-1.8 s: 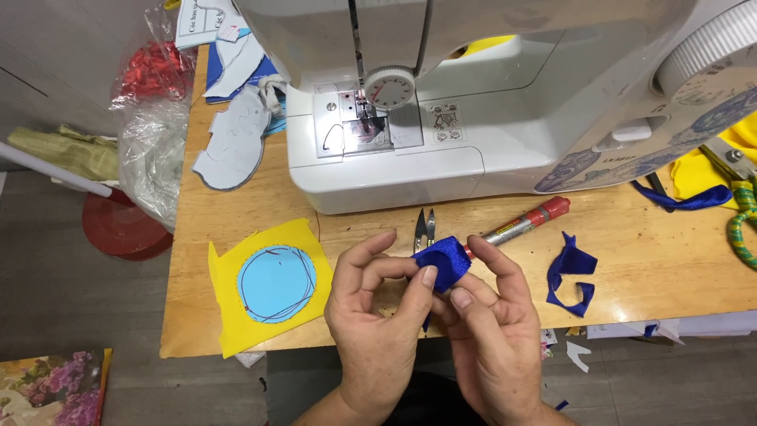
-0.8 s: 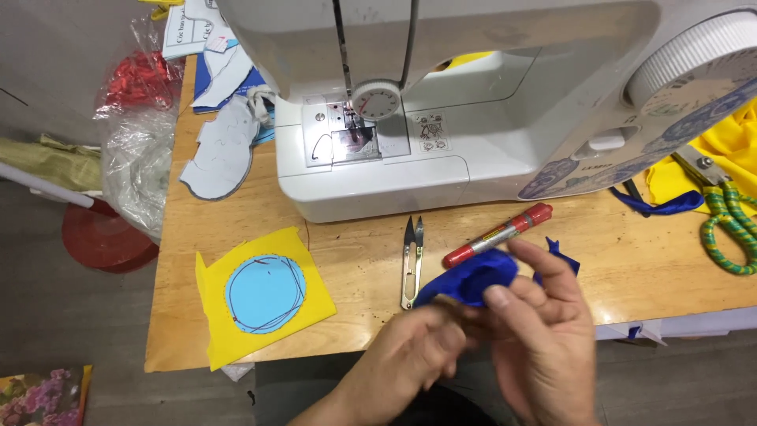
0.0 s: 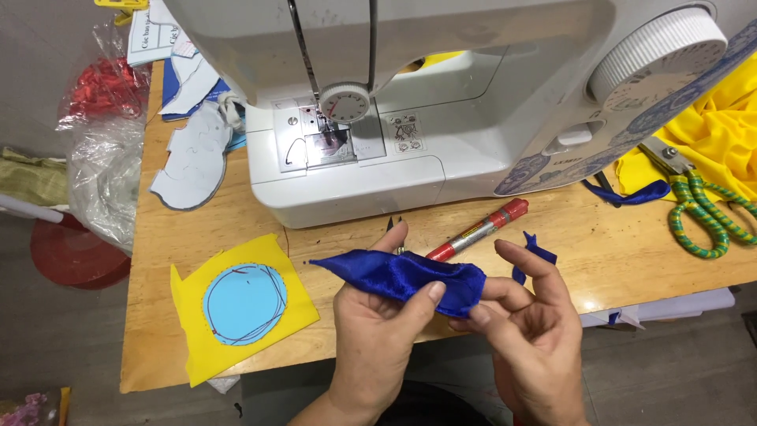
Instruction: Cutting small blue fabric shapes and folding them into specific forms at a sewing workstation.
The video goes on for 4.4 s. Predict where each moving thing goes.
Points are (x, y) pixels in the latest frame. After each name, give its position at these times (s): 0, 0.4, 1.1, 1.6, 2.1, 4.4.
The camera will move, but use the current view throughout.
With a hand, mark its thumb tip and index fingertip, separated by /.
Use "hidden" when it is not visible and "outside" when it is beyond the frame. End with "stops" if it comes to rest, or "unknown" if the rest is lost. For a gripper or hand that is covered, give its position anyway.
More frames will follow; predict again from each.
blue satin fabric piece: (408, 278) (416, 281) (408, 279) (414, 272) (412, 257) (372, 259)
left hand: (439, 285)/(404, 228) (418, 272)/(412, 233) (438, 290)/(409, 232) (439, 285)/(410, 235) (438, 271)/(412, 222) (402, 273)/(376, 221)
right hand: (478, 309)/(499, 245) (470, 295)/(490, 246) (461, 303)/(482, 256) (467, 307)/(487, 256) (708, 234)/(719, 223) unknown

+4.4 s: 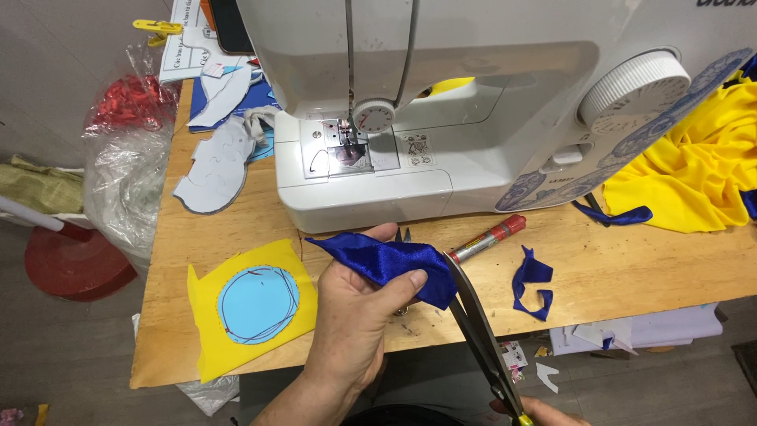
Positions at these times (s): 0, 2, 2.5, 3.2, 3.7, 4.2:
blue satin fabric piece: (393, 263) (365, 275) (460, 347) (470, 370) (468, 389) (458, 391)
large shears with green-yellow handles: hidden (514, 373) (554, 337) (575, 327) (556, 350) (567, 373)
left hand: (421, 275)/(396, 229) (383, 302)/(382, 247) (471, 405)/(493, 311) (441, 355)/(461, 395) (477, 425)/(469, 409) (457, 397)/(442, 392)

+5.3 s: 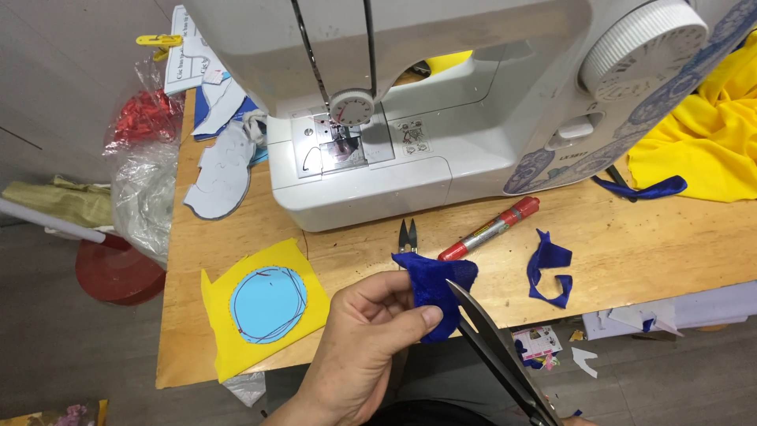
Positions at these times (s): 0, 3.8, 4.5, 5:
blue satin fabric piece: (434, 288) (620, 311) (595, 365) (578, 338)
large shears with green-yellow handles: (515, 379) hidden (709, 288) (740, 309)
pointed blue fabric offcut: hidden (684, 256) (654, 299) (544, 251)
left hand: (441, 314)/(439, 278) (640, 312)/(635, 270) (628, 360)/(625, 321) (578, 317)/(562, 262)

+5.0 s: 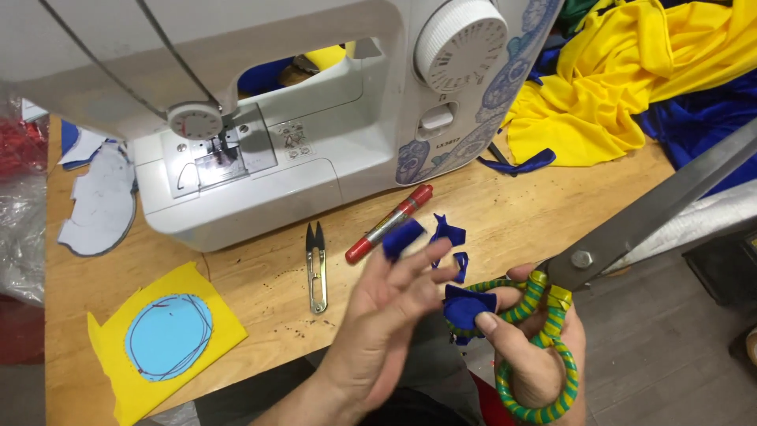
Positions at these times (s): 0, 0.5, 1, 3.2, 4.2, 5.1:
blue satin fabric piece: (467, 309) (517, 308) (541, 292) (431, 254) (423, 265) (413, 284)
large shears with green-yellow handles: (581, 259) (655, 274) (686, 269) (482, 313) (487, 321) (512, 334)
C-shaped blue fabric scrap: (450, 243) (445, 246) (498, 163) stops
pointed blue fabric offcut: (402, 238) (409, 243) (487, 158) stops
left hand: (439, 293)/(434, 243) (416, 269)/(414, 250) (498, 209)/(503, 203) (434, 254)/(432, 251) (429, 268)/(422, 261) (418, 287)/(413, 281)
right hand: (487, 316)/(513, 276) (538, 319)/(566, 278) (564, 304)/(595, 269) (478, 391)/(469, 362) (489, 384)/(490, 370) (542, 409)/(541, 343)

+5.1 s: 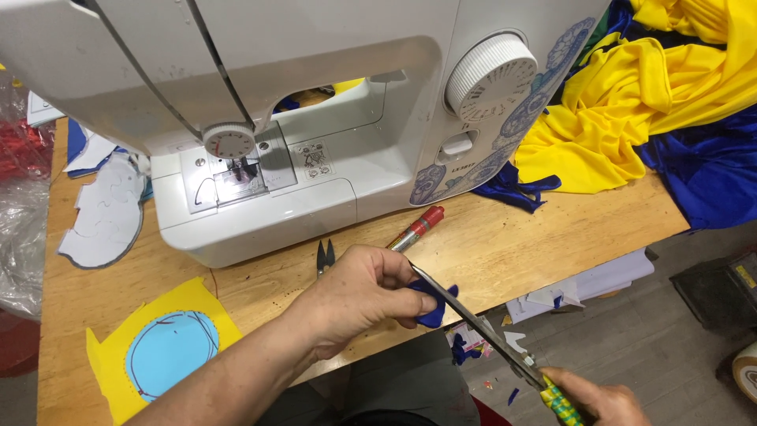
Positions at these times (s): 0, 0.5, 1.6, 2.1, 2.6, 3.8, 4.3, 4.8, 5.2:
blue satin fabric piece: (429, 304) (423, 322) (492, 354) (490, 336) (460, 309) (446, 313) (436, 326) (435, 325) (448, 326)
large shears with green-yellow handles: (515, 355) (534, 360) (588, 294) (604, 283) (513, 361) (507, 369) (511, 376) (514, 380) (549, 357)
left hand: (434, 307)/(429, 301) (429, 325)/(430, 316) (499, 360)/(493, 347) (495, 345)/(488, 339) (462, 318)/(456, 309) (447, 321)/(433, 315) (436, 330)/(428, 315) (436, 326)/(425, 316) (449, 327)/(436, 315)
right hand: outside/(543, 365) outside/(557, 358) (521, 388)/(520, 313) (503, 352)/(530, 301) (508, 416)/(489, 378) outside/(513, 401) outside/(522, 400) outside/(518, 404) outside/(522, 383)

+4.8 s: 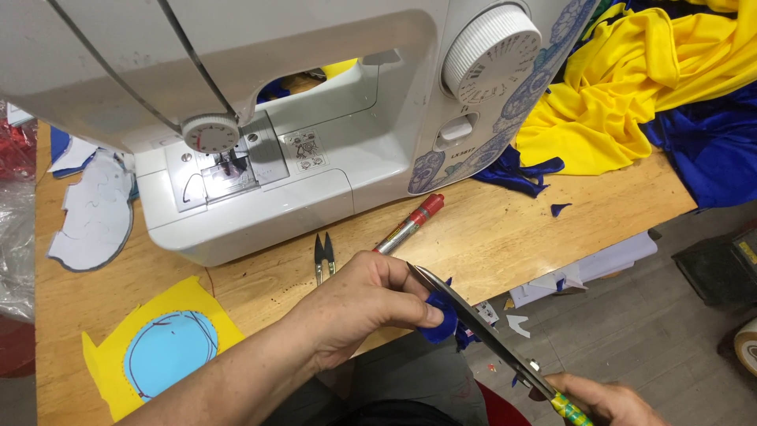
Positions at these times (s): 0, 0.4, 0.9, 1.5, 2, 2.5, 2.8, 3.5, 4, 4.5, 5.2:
blue satin fabric piece: (440, 319) (454, 320) (490, 361) (494, 355) (498, 343) (504, 345) (504, 339) (499, 340) (514, 358) (516, 363) (496, 351)
large shears with green-yellow handles: (520, 367) (557, 345) (554, 279) (568, 268) (597, 279) (601, 278) (605, 278) (627, 288) (663, 300) (696, 325) (614, 281)
left hand: (441, 321)/(429, 311) (455, 321)/(441, 309) (496, 366)/(486, 364) (491, 351)/(489, 347) (497, 356)/(491, 353) (462, 341)/(487, 349) (503, 347)/(490, 341) (502, 349)/(499, 347) (499, 363)/(507, 366) (505, 378)/(507, 375) (487, 344)/(489, 327)
right hand: outside/(525, 391) outside/(529, 371) (498, 366)/(507, 303) (510, 340)/(513, 294) (541, 342)/(533, 293) (521, 349)/(533, 296) (521, 348)/(536, 293) (521, 349)/(552, 299) (535, 367)/(569, 307) (523, 382)/(578, 318) (519, 357)/(539, 309)

